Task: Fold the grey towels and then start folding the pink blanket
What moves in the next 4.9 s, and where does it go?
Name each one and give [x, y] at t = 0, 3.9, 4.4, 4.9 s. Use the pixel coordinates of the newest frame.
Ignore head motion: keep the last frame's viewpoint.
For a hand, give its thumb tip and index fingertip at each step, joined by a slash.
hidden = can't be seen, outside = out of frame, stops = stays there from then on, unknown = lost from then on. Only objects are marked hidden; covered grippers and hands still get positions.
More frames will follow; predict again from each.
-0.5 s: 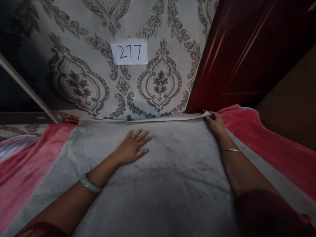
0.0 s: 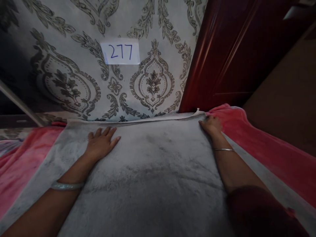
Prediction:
grey towel: [148, 174] [168, 207] [160, 189] [148, 189]
left hand: [117, 137]/[114, 129] outside/[4, 226] [11, 198]/[12, 204] [37, 159]/[37, 163]

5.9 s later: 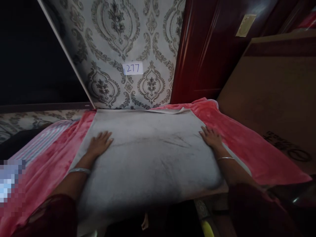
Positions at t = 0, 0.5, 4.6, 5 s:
grey towel: [147, 144] [151, 147] [151, 155] [148, 147]
left hand: [111, 139]/[111, 133] [119, 164]/[121, 152] [82, 173]/[85, 162] [120, 145]/[120, 137]
right hand: [200, 131]/[201, 127] [178, 155]/[176, 145] [244, 168]/[242, 162] [190, 142]/[189, 134]

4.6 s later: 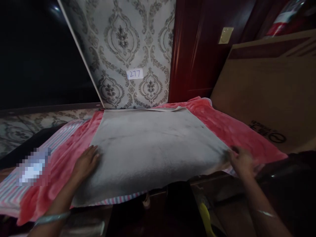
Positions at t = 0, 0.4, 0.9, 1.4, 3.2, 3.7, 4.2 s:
grey towel: [151, 142] [149, 138] [146, 137] [145, 135] [156, 139] [151, 139] [151, 140]
left hand: [97, 155]/[98, 149] [125, 136]/[125, 131] [115, 132]/[111, 129] [114, 134]/[110, 131] [91, 144]/[90, 146] [89, 143]/[89, 146] [85, 144]/[86, 146]
right hand: [229, 149]/[228, 146] [185, 133]/[185, 127] [194, 117]/[198, 119] [193, 114]/[195, 116] unknown

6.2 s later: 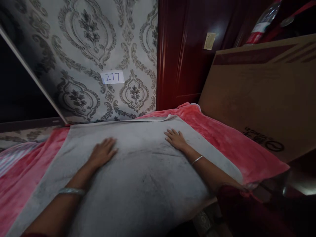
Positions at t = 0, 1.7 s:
grey towel: [136, 155] [137, 164]
left hand: [115, 149]/[114, 142] [89, 179]/[88, 167]
right hand: [168, 136]/[166, 131] [185, 150]/[184, 142]

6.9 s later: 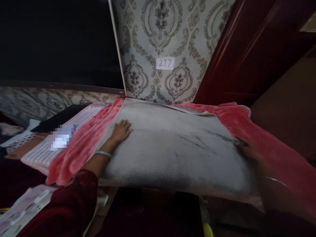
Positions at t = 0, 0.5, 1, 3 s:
left hand: [131, 129]/[131, 124] [113, 127]/[113, 122] [115, 124]/[116, 122] [76, 74]/[76, 76]
right hand: [234, 142]/[234, 136] [237, 140]/[235, 136] [236, 137]/[233, 135] outside

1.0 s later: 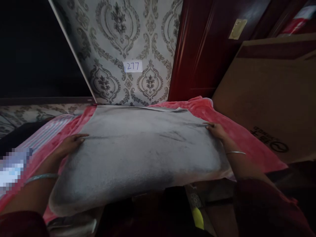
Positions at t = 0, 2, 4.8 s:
grey towel: [147, 138] [149, 144] [143, 151]
left hand: [86, 139]/[88, 136] [13, 88]/[15, 92] unknown
right hand: [205, 127]/[202, 126] [245, 87]/[243, 87] [208, 135]/[208, 133]

